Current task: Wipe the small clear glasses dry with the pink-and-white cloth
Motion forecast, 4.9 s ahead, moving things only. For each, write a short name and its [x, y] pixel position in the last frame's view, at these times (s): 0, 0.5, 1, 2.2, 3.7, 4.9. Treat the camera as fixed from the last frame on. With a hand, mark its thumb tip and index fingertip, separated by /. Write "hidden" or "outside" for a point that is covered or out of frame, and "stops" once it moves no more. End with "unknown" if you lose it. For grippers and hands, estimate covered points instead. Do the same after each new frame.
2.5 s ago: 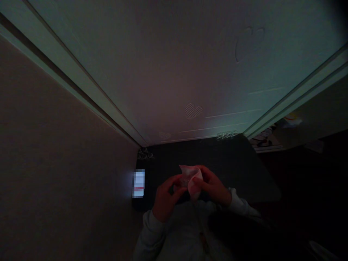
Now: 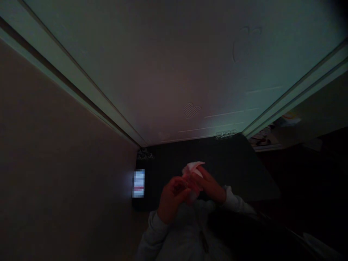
pink-and-white striped cloth: [193, 176] [194, 175] hidden [191, 177] hidden [191, 197]
left hand: [191, 190]/[186, 184] [195, 194]/[191, 189] [190, 189]/[188, 186] [180, 182]/[181, 176] [183, 184]/[180, 177] [185, 188]/[184, 177]
right hand: [192, 172]/[187, 170] [197, 167]/[192, 175] unknown

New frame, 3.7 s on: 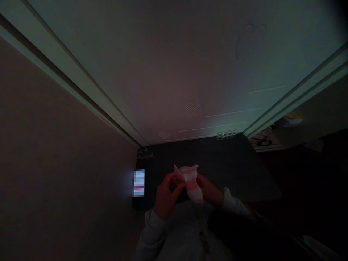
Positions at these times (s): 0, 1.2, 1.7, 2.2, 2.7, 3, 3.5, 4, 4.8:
pink-and-white striped cloth: hidden [191, 197] [189, 185] [193, 182] [193, 179] [193, 177] [190, 180] [193, 178] [192, 176]
small clear stemmed glass: hidden [181, 184] [180, 182] [186, 184] [183, 180] [178, 178] [182, 182] [183, 183] [191, 178]
left hand: [183, 184]/[180, 176] [184, 187]/[183, 176] [185, 183]/[182, 178] [192, 190]/[190, 181] [185, 185]/[183, 178] [181, 180]/[178, 173] [185, 183]/[185, 175] [187, 184]/[188, 176] [188, 180]/[186, 170]

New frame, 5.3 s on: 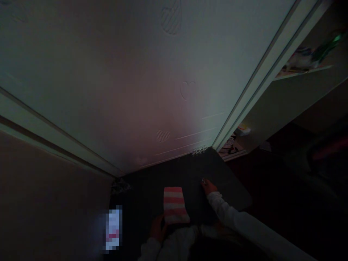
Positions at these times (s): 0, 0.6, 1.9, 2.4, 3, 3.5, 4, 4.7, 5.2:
pink-and-white striped cloth: [175, 205] [175, 205] [175, 205] [175, 205] [175, 205] [175, 205] [175, 205] [175, 190] [167, 198]
small clear stemmed glass: [203, 181] [201, 169] [190, 155] stops
small clear stemmed glass: hidden hidden hidden hidden hidden [121, 187] [145, 195] [139, 222] [137, 220]
left hand: [168, 222]/[166, 215] [163, 221]/[161, 217] [160, 225]/[162, 220] [160, 222]/[162, 219] [150, 209]/[148, 206] [133, 188]/[131, 186] [136, 190]/[137, 187] [129, 224]/[134, 201] [135, 226]/[138, 203]
right hand: [201, 182]/[201, 180] [204, 180]/[205, 177] [187, 163]/[188, 159] [190, 181]/[189, 175] [194, 193]/[192, 186] [195, 195]/[191, 187] [181, 193]/[181, 185] [177, 183]/[180, 184] [176, 180]/[171, 177]

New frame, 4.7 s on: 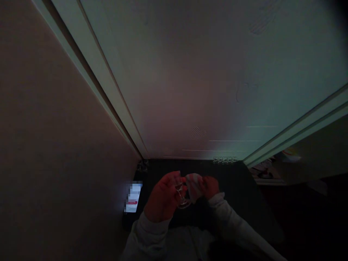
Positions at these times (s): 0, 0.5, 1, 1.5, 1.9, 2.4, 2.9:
pink-and-white striped cloth: [195, 186] [196, 186] [197, 188] [198, 189] [200, 198] [206, 202] [204, 203]
small clear stemmed glass: [181, 191] [182, 188] [185, 192] [189, 193] [192, 193] [194, 198] [195, 206]
left hand: [175, 189]/[176, 175] [182, 192]/[181, 177] [188, 193]/[191, 183] [190, 198]/[196, 185] [191, 205]/[190, 187] [196, 207]/[194, 189] [205, 212]/[195, 209]
right hand: [198, 181]/[200, 183] [207, 174]/[200, 171] [211, 185]/[202, 181] [198, 200]/[196, 180] [200, 195]/[197, 184] [195, 192]/[195, 200] [196, 195]/[194, 202]

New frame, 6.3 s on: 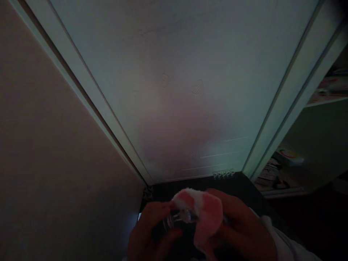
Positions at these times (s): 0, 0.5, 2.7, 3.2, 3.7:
pink-and-white striped cloth: [202, 215] [191, 185] hidden [200, 160] hidden
small clear stemmed glass: [180, 218] [180, 184] [180, 164] [193, 152] [181, 153]
left hand: [177, 230]/[172, 211] [178, 193]/[174, 182] [166, 158]/[181, 179] [186, 162]/[192, 172] [181, 163]/[182, 163]
right hand: [204, 218]/[192, 220] [188, 191]/[186, 176] unknown

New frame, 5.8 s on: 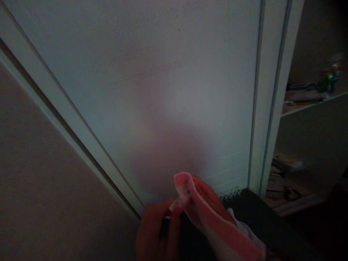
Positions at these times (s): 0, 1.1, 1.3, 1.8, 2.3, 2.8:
pink-and-white striped cloth: [209, 217] [176, 226] [178, 228] [192, 232] [197, 244] [200, 254]
small clear stemmed glass: [182, 199] [161, 213] [163, 209] [166, 209] [175, 214] [186, 220]
left hand: [175, 208]/[175, 202] [160, 205]/[165, 204] [166, 207]/[170, 204] [179, 213]/[184, 213] [184, 223]/[189, 223] [177, 223]/[187, 222]
right hand: [189, 181]/[179, 187] [181, 243]/[173, 201] [179, 216]/[177, 212] [194, 191]/[187, 203] [187, 208]/[177, 220] [192, 220]/[187, 219]

